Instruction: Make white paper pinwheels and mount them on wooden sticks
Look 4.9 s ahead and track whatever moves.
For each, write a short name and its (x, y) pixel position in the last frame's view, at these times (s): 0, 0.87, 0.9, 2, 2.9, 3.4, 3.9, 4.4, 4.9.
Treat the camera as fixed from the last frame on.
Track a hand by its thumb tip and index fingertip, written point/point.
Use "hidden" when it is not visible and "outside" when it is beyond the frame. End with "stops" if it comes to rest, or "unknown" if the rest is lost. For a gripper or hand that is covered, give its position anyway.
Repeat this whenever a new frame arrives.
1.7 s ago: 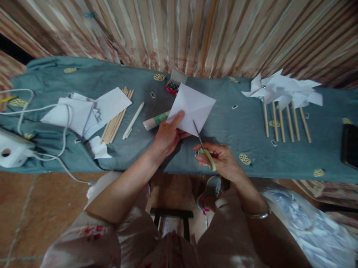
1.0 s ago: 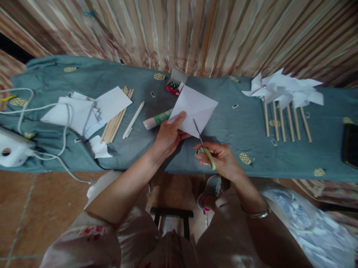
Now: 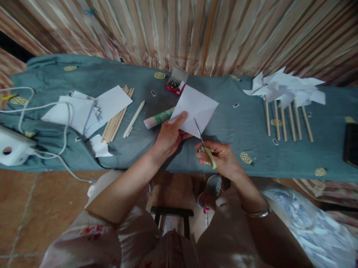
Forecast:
white paper square: (194, 110) (192, 113) (193, 114) (202, 122) (185, 105) (190, 107) stops
scissors with pale green handles: (204, 144) (222, 137) (225, 135) (232, 124) (209, 147) (206, 148) stops
left hand: (188, 112)/(188, 115) (184, 112)/(186, 112) (185, 113)/(187, 114) (208, 134)/(202, 131) (190, 115)/(185, 115) (193, 118)/(188, 120) (193, 118)/(189, 118) (190, 119)/(188, 119) (190, 120)/(187, 120)
right hand: (194, 158)/(197, 151) (212, 141)/(210, 140) (215, 138)/(212, 138) (214, 128)/(219, 125) (203, 154)/(200, 151) (200, 158)/(199, 156) (199, 157)/(198, 156) stops

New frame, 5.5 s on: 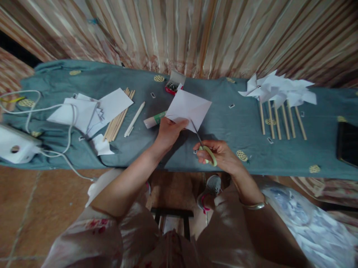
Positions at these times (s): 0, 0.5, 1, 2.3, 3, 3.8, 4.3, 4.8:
white paper square: (189, 110) (189, 111) (190, 113) (191, 116) (191, 116) (191, 116) (183, 108) (198, 123)
scissors with pale green handles: (201, 144) (202, 144) (202, 144) (202, 144) (202, 145) (202, 145) (206, 147) (236, 120)
left hand: (189, 121)/(185, 123) (190, 122)/(189, 117) (192, 124)/(190, 118) (192, 127)/(189, 120) (193, 127)/(190, 120) (192, 128)/(189, 120) (185, 119)/(181, 115) (196, 128)/(194, 125)
right hand: (194, 155)/(196, 153) (194, 154)/(196, 153) (195, 153)/(196, 153) (195, 153)/(195, 153) (195, 153)/(197, 154) (194, 154)/(196, 154) (201, 156)/(200, 155) (217, 128)/(220, 123)

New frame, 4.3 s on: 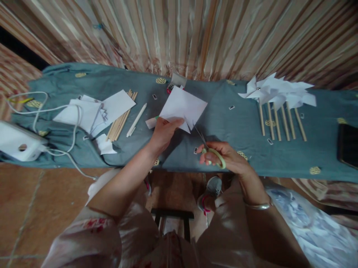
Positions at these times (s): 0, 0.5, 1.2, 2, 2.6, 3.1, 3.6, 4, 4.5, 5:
white paper square: (183, 109) (199, 124) (209, 127) (218, 120) (215, 113) (198, 108) (186, 101) stops
scissors with pale green handles: (206, 147) (236, 121) (231, 119) (241, 115) (237, 114) (222, 115) (203, 140) stops
left hand: (186, 119)/(182, 116) (196, 128)/(194, 126) (202, 134)/(201, 134) (200, 131)/(198, 134) (208, 126)/(203, 129) (191, 108)/(193, 107) (179, 101)/(186, 101) (179, 103)/(187, 103) (179, 105)/(187, 104) (178, 106)/(186, 102)
right hand: (201, 156)/(200, 155) (217, 129)/(220, 124) (211, 125)/(218, 124) (221, 119)/(228, 120) (220, 112)/(225, 116) (213, 115)/(210, 120) (200, 146)/(195, 148) (199, 146)/(196, 150) (199, 146)/(196, 150) (197, 149)/(194, 149)

